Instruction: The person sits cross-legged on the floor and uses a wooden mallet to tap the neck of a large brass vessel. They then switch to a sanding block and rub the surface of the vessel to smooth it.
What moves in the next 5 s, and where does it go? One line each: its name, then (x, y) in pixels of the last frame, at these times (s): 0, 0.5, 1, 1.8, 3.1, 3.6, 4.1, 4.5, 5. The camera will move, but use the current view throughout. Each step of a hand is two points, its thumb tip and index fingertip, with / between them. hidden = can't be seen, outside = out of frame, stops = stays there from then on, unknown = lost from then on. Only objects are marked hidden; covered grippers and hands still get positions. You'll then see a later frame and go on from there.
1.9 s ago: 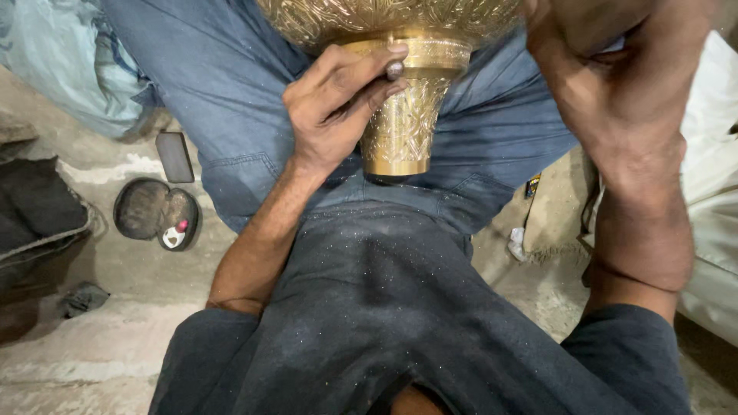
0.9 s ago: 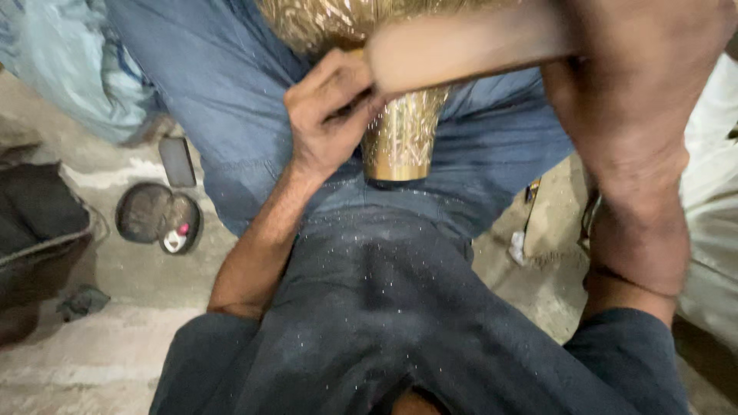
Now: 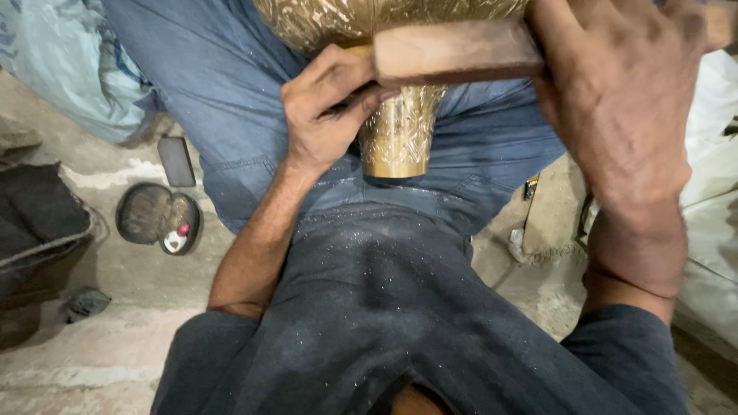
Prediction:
large engraved brass vessel: (386, 14) (386, 14) (429, 25) (398, 25) (384, 29) stops
wooden block mallet: (513, 48) (599, 86) (493, 134) (493, 134) (493, 134) (470, 136) (511, 76) (507, 86) (532, 84)
small metal chisel: hidden (305, 64) (267, 60) (249, 65) (346, 77) (415, 69) (422, 72) (427, 70) (433, 66)
left hand: (386, 92)/(380, 62) (315, 53)/(286, 15) (276, 61)/(248, 38) (261, 68)/(235, 43) (359, 91)/(339, 53) (403, 101)/(406, 58) (408, 99)/(415, 57) (408, 96)/(411, 61) (410, 100)/(422, 57)
right hand: (564, 80)/(558, 34) (566, 121)/(605, 100) (442, 167)/(461, 121) (428, 147)/(367, 124) (535, 327)/(533, 324) (470, 184)/(493, 158) (490, 114)/(540, 72) (539, 108)/(559, 75) (535, 96)/(570, 65)

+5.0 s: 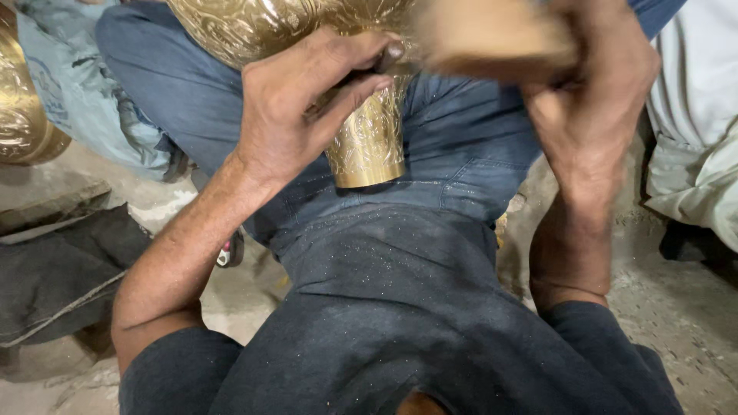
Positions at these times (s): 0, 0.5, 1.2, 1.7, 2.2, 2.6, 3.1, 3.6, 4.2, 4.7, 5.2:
wooden block mallet: (519, 44) (515, 42) (569, 24) (590, 36) (513, 47) (602, 39) (528, 45) (531, 51) (546, 34) (507, 53) (510, 41)
small metal chisel: (392, 52) (398, 52) (408, 53) (412, 56) (418, 55) (423, 55) hidden hidden (413, 64) (400, 65) (386, 67)
left hand: (379, 91)/(374, 46) (386, 84)/(380, 47) (391, 86)/(389, 45) (399, 86)/(394, 47) (400, 85)/(395, 46) (407, 85)/(406, 44) (413, 88)/(406, 54) (414, 87)/(404, 55) (402, 87)/(400, 50) (395, 87)/(382, 55) (384, 84)/(373, 51)
right hand: (524, 57)/(553, 13) (537, 75)/(554, 34) (544, 79)/(557, 35) (557, 70)/(576, 18) (544, 83)/(563, 36) (561, 74)/(576, 33) (547, 87)/(573, 26) (580, 83)/(592, 27) (566, 78)/(585, 20) (557, 70)/(570, 17) (533, 70)/(554, 24)

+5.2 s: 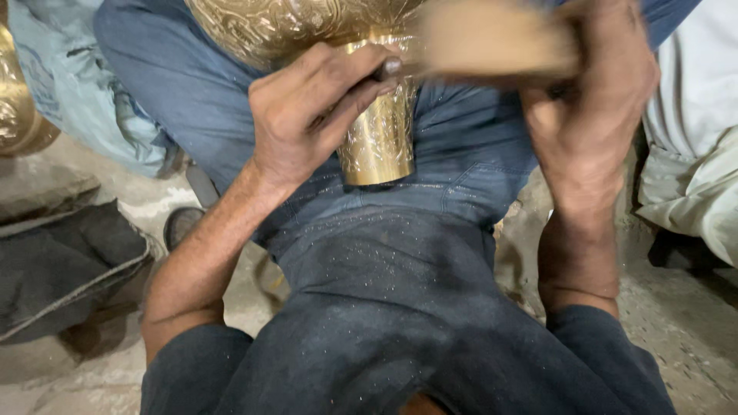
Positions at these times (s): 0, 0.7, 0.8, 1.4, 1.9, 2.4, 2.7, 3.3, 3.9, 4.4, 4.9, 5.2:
large engraved brass vessel: (357, 22) (357, 22) (357, 22) (357, 22) (357, 22) (357, 22) (357, 22) outside outside (383, 15) stops
wooden block mallet: (519, 44) (526, 48) (505, 62) (503, 60) (515, 73) (558, 61) (489, 168) (489, 168) (489, 168) (508, 164) (629, 51) (576, 54)
small metal chisel: (389, 68) (392, 68) hidden hidden hidden (365, 72) (186, 44) hidden hidden outside (407, 57) (413, 67)
left hand: (385, 85)/(376, 51) (388, 85)/(380, 52) (388, 85)/(379, 56) (393, 89)/(386, 57) (397, 89)/(392, 60) (373, 80)/(364, 54) (197, 45)/(179, 22) outside outside (180, 5)/outside (407, 84)/(401, 41) (422, 89)/(414, 43)
right hand: (532, 76)/(556, 31) (545, 83)/(559, 36) (541, 82)/(556, 41) (547, 87)/(563, 47) (563, 89)/(572, 49) (556, 93)/(591, 72) (501, 177)/(536, 136) (424, 154)/(420, 123) (378, 193)/(388, 138) (462, 184)/(499, 148) (549, 104)/(602, 57) (542, 72)/(574, 9)

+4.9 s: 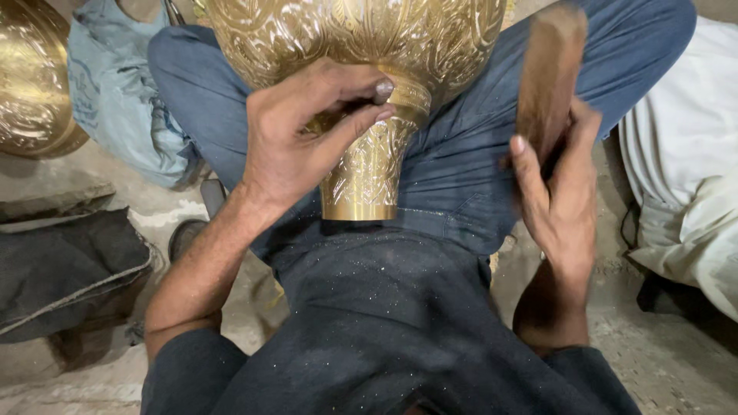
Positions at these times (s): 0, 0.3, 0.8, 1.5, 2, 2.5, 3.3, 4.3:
wooden block mallet: (547, 92) (504, 91) (553, 82) (516, 87) (519, 79) (505, 77) (512, 59) (501, 62)
small metal chisel: (382, 90) (387, 99) (398, 115) hidden hidden hidden (392, 88) (394, 99)
left hand: (382, 114)/(376, 77) (396, 119)/(387, 78) (401, 129)/(395, 95) (393, 119)/(387, 87) (393, 116)/(386, 87) (396, 113)/(389, 77) (384, 111)/(380, 69) (377, 114)/(374, 78)
right hand: (511, 141)/(557, 104) (507, 114)/(527, 62) (571, 81)/(563, 54) (559, 82)/(563, 69) (530, 62)/(544, 67) (546, 88)/(549, 63) (538, 78)/(549, 51) (536, 92)/(544, 63)

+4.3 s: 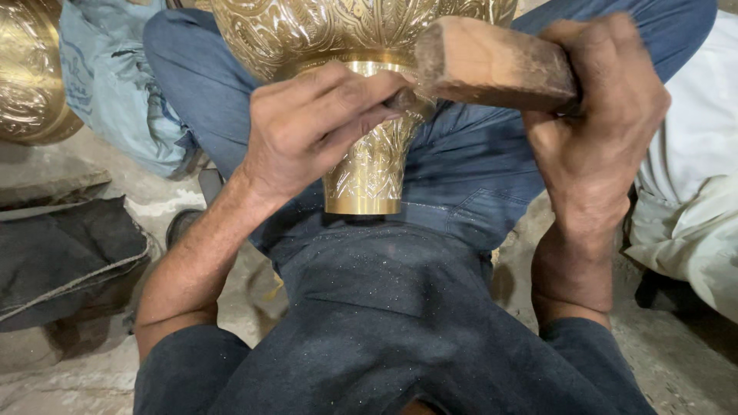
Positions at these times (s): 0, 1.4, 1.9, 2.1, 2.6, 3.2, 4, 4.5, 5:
large engraved brass vessel: (364, 44) (364, 44) (364, 44) (364, 44) (364, 44) outside (398, 38) (405, 46) (405, 46)
wooden block mallet: (519, 71) (606, 70) (585, 68) (597, 56) (496, 89) (519, 138) (444, 192) (538, 69) (499, 65)
small metal chisel: (404, 99) (405, 86) (404, 91) (403, 93) (358, 82) (308, 69) (361, 82) (405, 94) (409, 96)
left hand: (385, 113)/(384, 78) (389, 113)/(396, 66) (387, 112)/(401, 71) (388, 110)/(397, 79) (381, 102)/(409, 60) (325, 86)/(311, 46) (374, 98)/(355, 60) (413, 125)/(404, 88) (411, 121)/(398, 79)
right hand: (545, 94)/(556, 66) (546, 70)/(570, 49) (509, 65)/(541, 47) (507, 65)/(552, 27) (533, 77)/(556, 49) (457, 180)/(493, 147) (438, 215)/(452, 165) (504, 98)/(547, 72) (519, 104)/(522, 37)

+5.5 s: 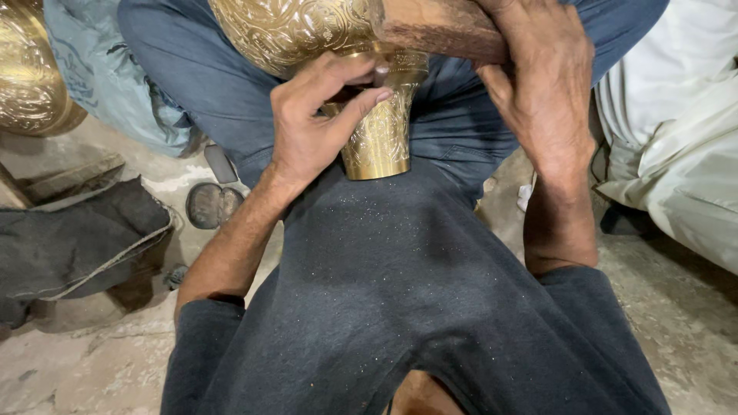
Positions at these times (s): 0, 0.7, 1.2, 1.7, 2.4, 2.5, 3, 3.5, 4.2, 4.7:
wooden block mallet: (455, 28) (488, 32) (501, 29) (483, 31) (478, 48) (480, 42) (492, 30) (513, 31) (529, 28) (523, 30)
small metal chisel: (378, 73) (388, 73) (391, 72) (390, 69) (386, 79) (387, 77) (392, 67) stops
right hand: (483, 65)/(485, 4) (492, 50)/(514, 4) (500, 61)/(518, 9) (512, 63)/(517, 10) (502, 65)/(503, 20) (506, 56)/outside (499, 61)/(509, 10) (482, 40)/(514, 31) (503, 64)/(507, 28) (490, 37)/outside

